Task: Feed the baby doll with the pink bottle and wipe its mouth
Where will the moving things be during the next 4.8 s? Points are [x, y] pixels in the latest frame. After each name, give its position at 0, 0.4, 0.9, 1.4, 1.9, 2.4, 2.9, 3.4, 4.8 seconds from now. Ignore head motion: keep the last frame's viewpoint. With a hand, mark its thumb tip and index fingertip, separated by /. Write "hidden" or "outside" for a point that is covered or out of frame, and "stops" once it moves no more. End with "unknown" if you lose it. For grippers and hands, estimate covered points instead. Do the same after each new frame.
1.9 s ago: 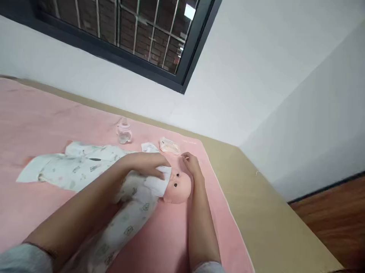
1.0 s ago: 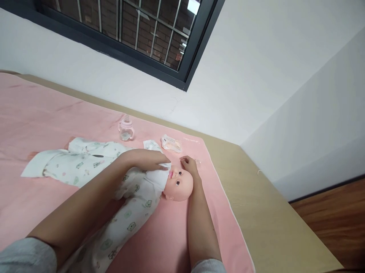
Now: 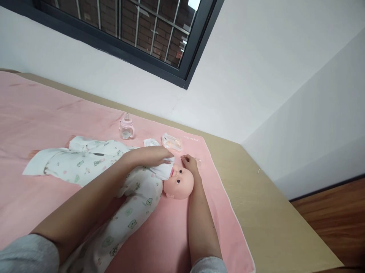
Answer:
white wipe: [164, 170] [167, 167] [168, 178] [168, 169] [164, 177] [162, 175] [164, 169] [163, 166] [165, 172]
left hand: [168, 160]/[162, 162] [169, 157]/[164, 159] [173, 171]/[166, 170] [171, 160]/[166, 162] [169, 170]/[160, 168] [165, 166]/[159, 164] [168, 159]/[161, 159] [164, 157]/[159, 157] [165, 162]/[162, 162]

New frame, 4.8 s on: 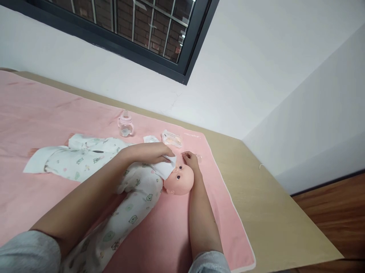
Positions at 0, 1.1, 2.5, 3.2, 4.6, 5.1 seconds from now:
white wipe: [165, 168] [166, 141] [172, 135] stops
left hand: [165, 158]/[162, 159] [162, 139]/[167, 142] [131, 135]/[136, 129] [131, 143]/[141, 134] [127, 122]/[115, 112] [137, 126]/[131, 127]
right hand: [184, 155]/[181, 154] [169, 143]/[169, 134] [179, 136]/[178, 133] [182, 146]/[183, 144] [204, 155]/[201, 152] [195, 159]/[206, 153]

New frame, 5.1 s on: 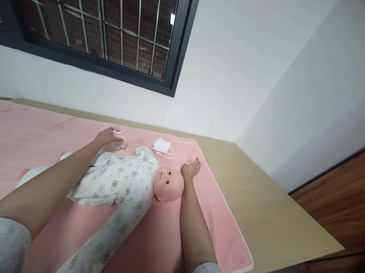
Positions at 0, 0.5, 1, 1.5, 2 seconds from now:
pink baby bottle: [118, 137] [125, 133] [147, 139] [148, 143] [147, 152]
clear bottle cap: [191, 163] [192, 159] [172, 140] [156, 138] [155, 141]
left hand: [126, 138]/[121, 140] [130, 133]/[125, 125] [144, 148]/[147, 130] [144, 153]/[149, 131] [144, 158]/[150, 132]
right hand: [187, 164]/[197, 157] [191, 160]/[197, 153] [167, 137]/[176, 132] [150, 146]/[157, 126] [133, 164]/[151, 130]

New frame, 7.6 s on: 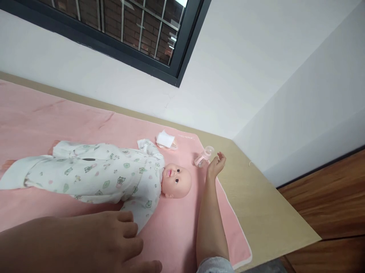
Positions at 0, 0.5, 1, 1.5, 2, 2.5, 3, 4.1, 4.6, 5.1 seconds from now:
pink baby bottle: [204, 158] [204, 158] [211, 147] [167, 146] [152, 150] [147, 150] [147, 149] [127, 121] [126, 127] [125, 131]
clear bottle cap: [209, 152] [209, 152] [219, 144] [182, 138] [168, 146] [165, 150] [165, 147] [196, 160] stops
right hand: [217, 158]/[219, 152] [203, 152]/[213, 149] [211, 144]/[222, 141] [170, 147]/[182, 126] [153, 154]/[165, 133] [153, 159]/[161, 136] [154, 157]/[163, 134] [196, 161]/[199, 154] [196, 154]/[203, 153] [202, 153]/[204, 150]

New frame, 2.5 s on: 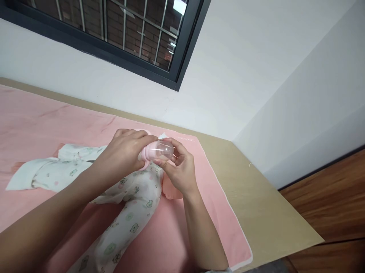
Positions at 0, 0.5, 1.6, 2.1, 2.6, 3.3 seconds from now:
pink baby bottle: [148, 152] [148, 150] [129, 124] [128, 130] [127, 134] [138, 128]
clear bottle cap: [165, 150] [165, 148] [196, 161] stops
left hand: [144, 155]/[156, 144] [142, 154]/[156, 145] [144, 125]/[129, 118] unknown
right hand: [154, 159]/[161, 138] [155, 157]/[163, 136] [196, 162]/[199, 156] [195, 156]/[202, 155] [201, 154]/[203, 151] [177, 160]/[175, 163]

